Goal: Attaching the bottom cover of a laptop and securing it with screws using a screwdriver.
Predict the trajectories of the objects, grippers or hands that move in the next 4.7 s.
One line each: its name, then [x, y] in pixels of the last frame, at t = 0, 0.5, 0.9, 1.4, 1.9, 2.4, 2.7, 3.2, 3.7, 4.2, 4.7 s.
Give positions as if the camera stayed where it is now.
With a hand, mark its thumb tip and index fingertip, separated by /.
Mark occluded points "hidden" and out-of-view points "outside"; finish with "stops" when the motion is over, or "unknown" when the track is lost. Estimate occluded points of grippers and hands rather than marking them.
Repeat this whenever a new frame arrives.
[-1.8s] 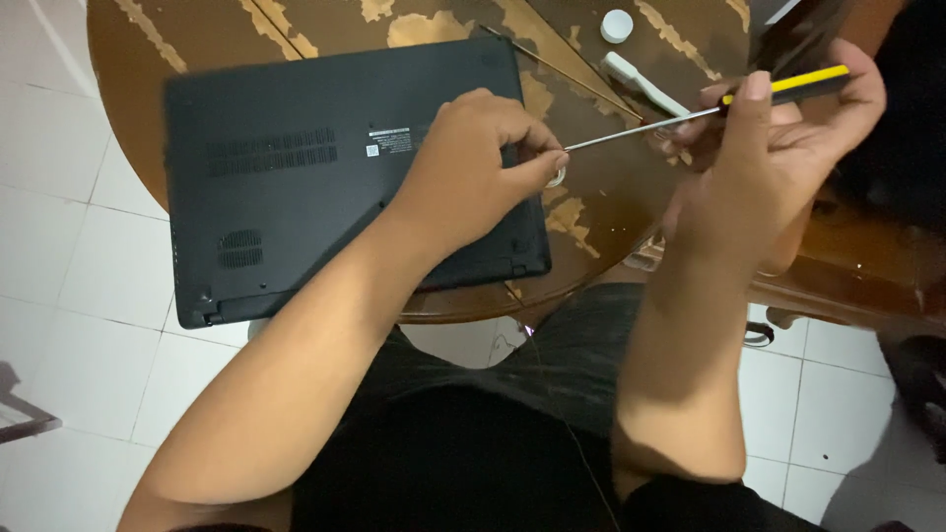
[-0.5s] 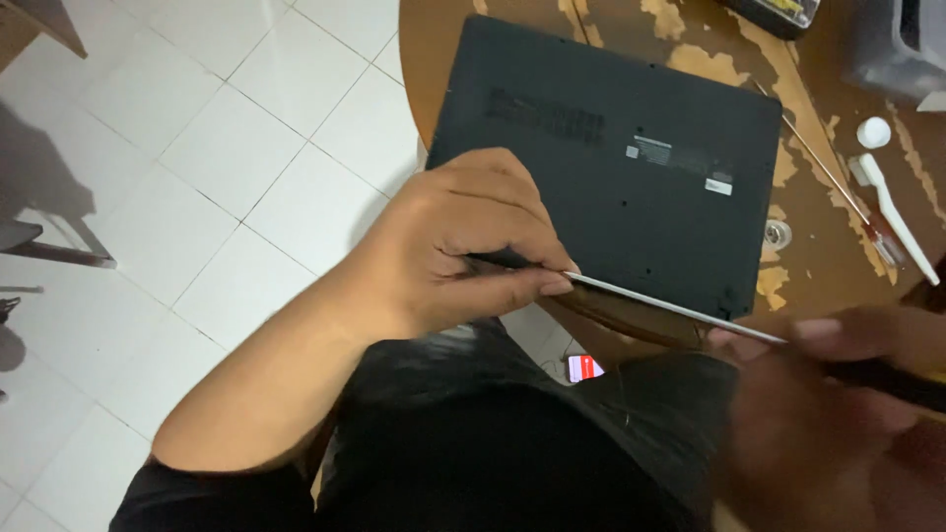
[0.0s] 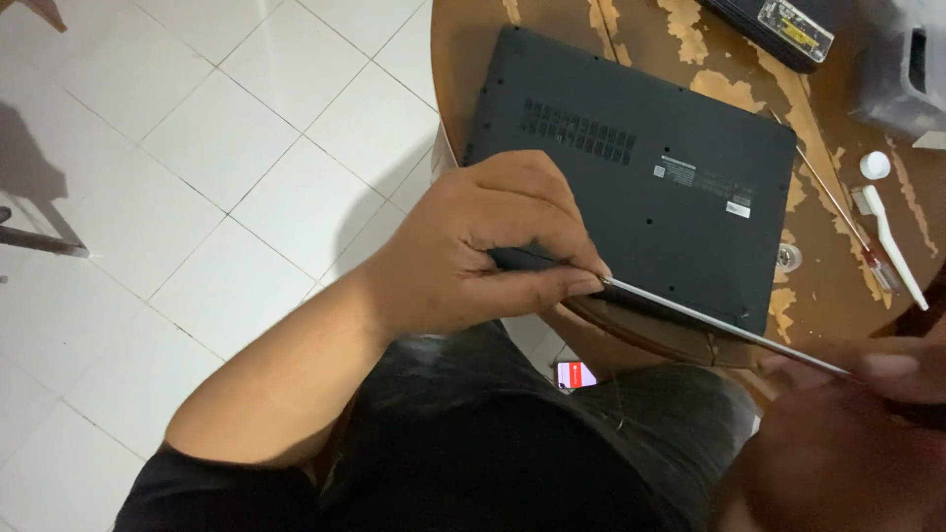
yellow and black screwdriver: [813, 362] [803, 362] [834, 320] [741, 259] [689, 231] [639, 210] [627, 212] [601, 226] [588, 219] [593, 214] [593, 209]
tiny screw: [603, 279] [596, 276] [616, 254] [566, 241] [544, 232] [518, 226] [510, 227] stops
left hand: [597, 288]/[604, 279] [601, 282]/[598, 279] [569, 237]/[612, 185] [463, 219]/[456, 211] [477, 234]/[472, 254] [467, 232]/[454, 260] stops
right hand: [732, 326]/[862, 338] [803, 343]/[821, 289] outside/[895, 317] [809, 260]/[759, 248] [717, 217]/[693, 220] [659, 208]/[694, 178] [646, 209]/[676, 165] [611, 234]/[641, 204] [593, 216]/[608, 176] [607, 202]/[615, 171] [600, 198]/[615, 170]

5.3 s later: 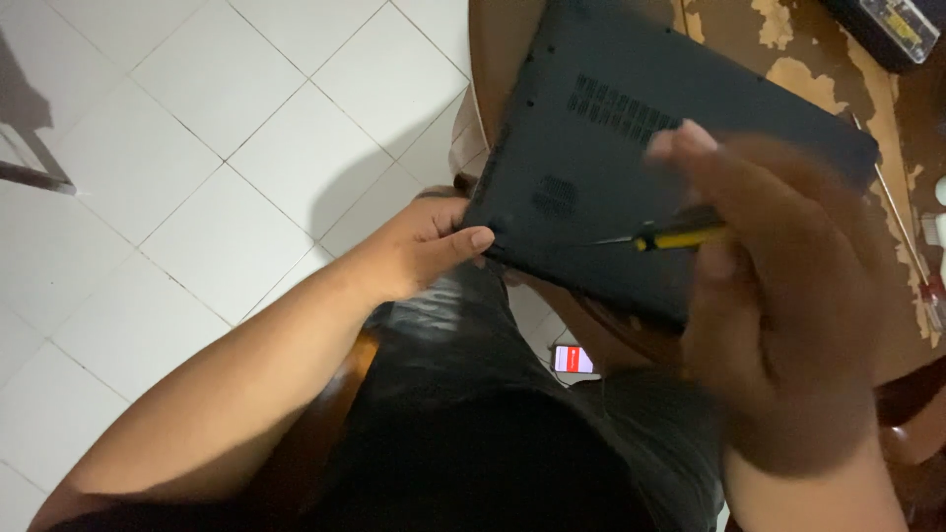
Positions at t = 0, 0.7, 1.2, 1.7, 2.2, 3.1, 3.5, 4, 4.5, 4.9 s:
black laptop: [668, 168] [668, 170] [670, 170] [672, 171] [670, 171] [670, 172] [671, 172] [670, 174] [677, 181] [676, 187]
yellow and black screwdriver: [658, 239] [659, 243] [653, 245] [658, 262] [631, 258] [636, 248] [648, 251] [642, 248] [796, 272] [800, 389]
tiny screw: [556, 245] [558, 248] [558, 247] [557, 249] [555, 247] [554, 247] [556, 248] [552, 249] [577, 260] [577, 260]
left hand: [489, 231]/[478, 259] [490, 233]/[478, 260] [491, 230]/[473, 260] [491, 232]/[484, 260] [489, 232]/[481, 262] [487, 234]/[482, 263] [487, 233]/[485, 261] [487, 234]/[484, 263] [493, 244]/[466, 240] [510, 272]/[505, 187]
right hand: [683, 236]/[661, 180] [668, 241]/[680, 170] [657, 245]/[669, 189] [646, 256]/[641, 238] [651, 271]/[647, 197] [657, 253]/[669, 202] [654, 248]/[662, 192] [654, 246]/[663, 193] [937, 274]/[849, 257] [578, 316]/[606, 221]

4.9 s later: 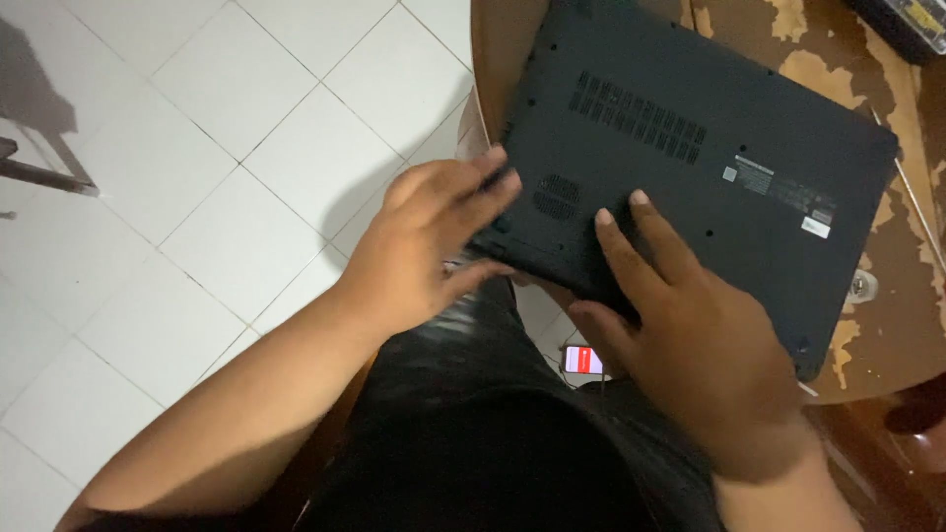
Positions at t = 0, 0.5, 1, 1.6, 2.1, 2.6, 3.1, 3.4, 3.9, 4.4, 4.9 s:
black laptop: [680, 182] [692, 190] [718, 230] [775, 235] [789, 236] [735, 219] [707, 215] [710, 218] [693, 214] [672, 196] [588, 159]
yellow and black screwdriver: [809, 389] [800, 389] [835, 437] outside outside [934, 460] [938, 440] [926, 444] [898, 447] outside outside
left hand: [513, 270]/[507, 184] [487, 230]/[514, 206] [496, 284]/[501, 260] [529, 282]/[523, 288] [547, 310]/[547, 269] [482, 287]/[482, 238] [457, 254]/[447, 213] [460, 266]/[446, 211] [438, 258]/[446, 218] [430, 230]/[442, 202] [417, 234]/[423, 199]
right hand: [581, 313]/[609, 217] [563, 309]/[610, 227] [616, 337]/[664, 316] [699, 343]/[740, 315] [773, 335]/[789, 323] [739, 348]/[747, 331] [890, 394]/outside [906, 400]/outside [882, 397]/[915, 394] [873, 406]/[858, 386] outside

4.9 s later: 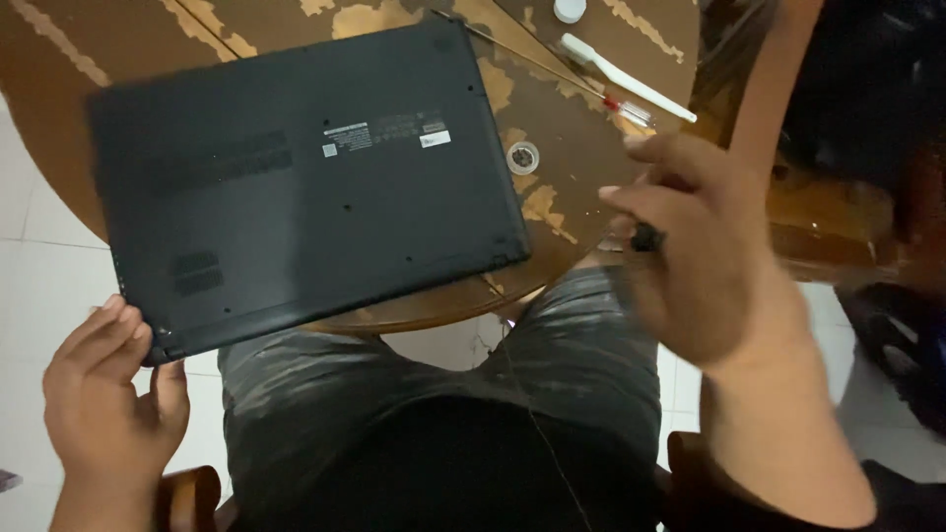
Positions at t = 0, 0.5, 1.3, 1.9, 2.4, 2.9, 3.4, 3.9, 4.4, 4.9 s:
yellow and black screwdriver: [646, 236] [669, 121] [609, 126] [673, 105] [681, 126] [681, 117] [686, 99] [746, 82] [812, 76] [784, 106]
tiny screw: hidden hidden hidden [513, 149] [489, 176] [491, 165] [506, 131] [547, 109] [579, 97] [544, 132]
left hand: [166, 361]/[149, 330] [250, 371]/[259, 271] [390, 295]/[415, 264] [419, 287]/[414, 244] [473, 218]/[456, 161] [462, 190]/[458, 130] [400, 145]/[399, 90] [464, 196]/[467, 184] [520, 148]/[512, 173] [489, 163]/[489, 138]
right hand: [623, 229]/[599, 196] [683, 116]/[717, 83] [618, 114]/[654, 92] [732, 72]/[767, 65] [770, 93]/[772, 88] [778, 87]/[772, 82] [776, 69]/[771, 70] [853, 56]/[838, 51] [936, 60]/[921, 54] [926, 88]/[912, 75]

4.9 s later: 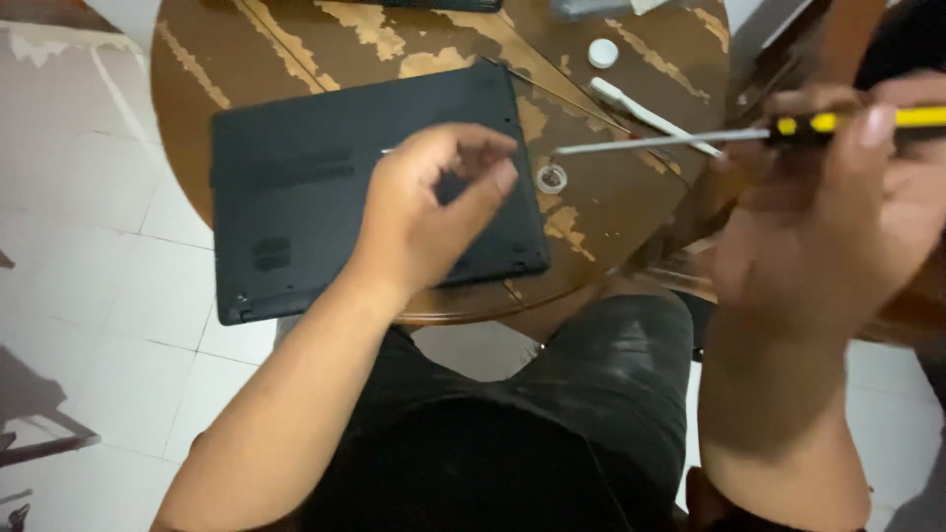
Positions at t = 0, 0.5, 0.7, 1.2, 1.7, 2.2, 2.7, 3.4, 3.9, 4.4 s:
yellow and black screwdriver: [766, 133] [745, 194] [740, 201] [705, 224] [655, 212] [577, 182] [415, 151] [406, 153] [365, 162] [365, 156]
tiny screw: [557, 151] [535, 194] [510, 201] [491, 234] [463, 231] [447, 215] [349, 207] [356, 211] [327, 211] [326, 209]
left hand: [507, 172]/[510, 153] [498, 239]/[502, 208] [490, 227]/[500, 215] [477, 243]/[481, 237] [458, 237]/[464, 222] [426, 308]/[404, 254] [394, 271]/[387, 262] [383, 263]/[378, 265] [380, 262]/[377, 263] [389, 268]/[382, 264]
right hand: [881, 117]/[883, 107] [854, 223]/[817, 172] [852, 231]/[807, 179] [762, 212]/[727, 218] [745, 213]/[753, 178] [622, 166]/[618, 148] [429, 129]/[434, 104] [417, 129]/[413, 106] [385, 153]/[356, 92] [376, 135]/[364, 88]

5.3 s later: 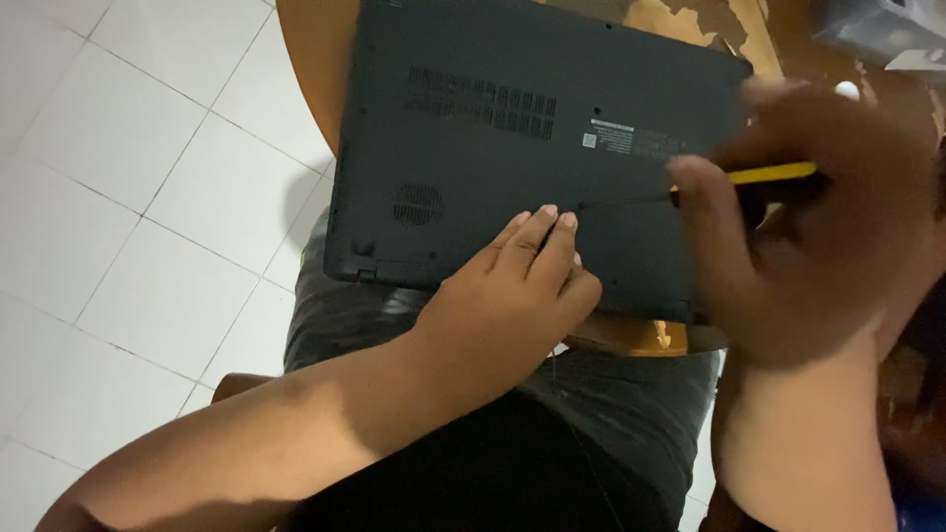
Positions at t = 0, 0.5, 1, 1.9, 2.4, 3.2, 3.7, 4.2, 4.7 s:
black laptop: [538, 157] [538, 157] [538, 157] [538, 157] [538, 157] [544, 153] [534, 162] [551, 163] [562, 169]
yellow and black screwdriver: [695, 189] [694, 180] [685, 173] [676, 170] [692, 177] [908, 238] [744, 357] [864, 339] [789, 245]
left hand: [563, 274]/[571, 276] [562, 276]/[573, 275] [564, 282]/[575, 277] [563, 281]/[576, 277] [557, 277]/[573, 278] [565, 276]/[577, 279] [573, 313]/[578, 276] stops
right hand: [675, 162]/[724, 102] [679, 162]/[712, 138] [681, 166]/[720, 141] [694, 166]/[710, 98] [731, 157]/[757, 93] outside [714, 342]/[729, 305] [743, 311]/[726, 280] [776, 247]/[755, 224]

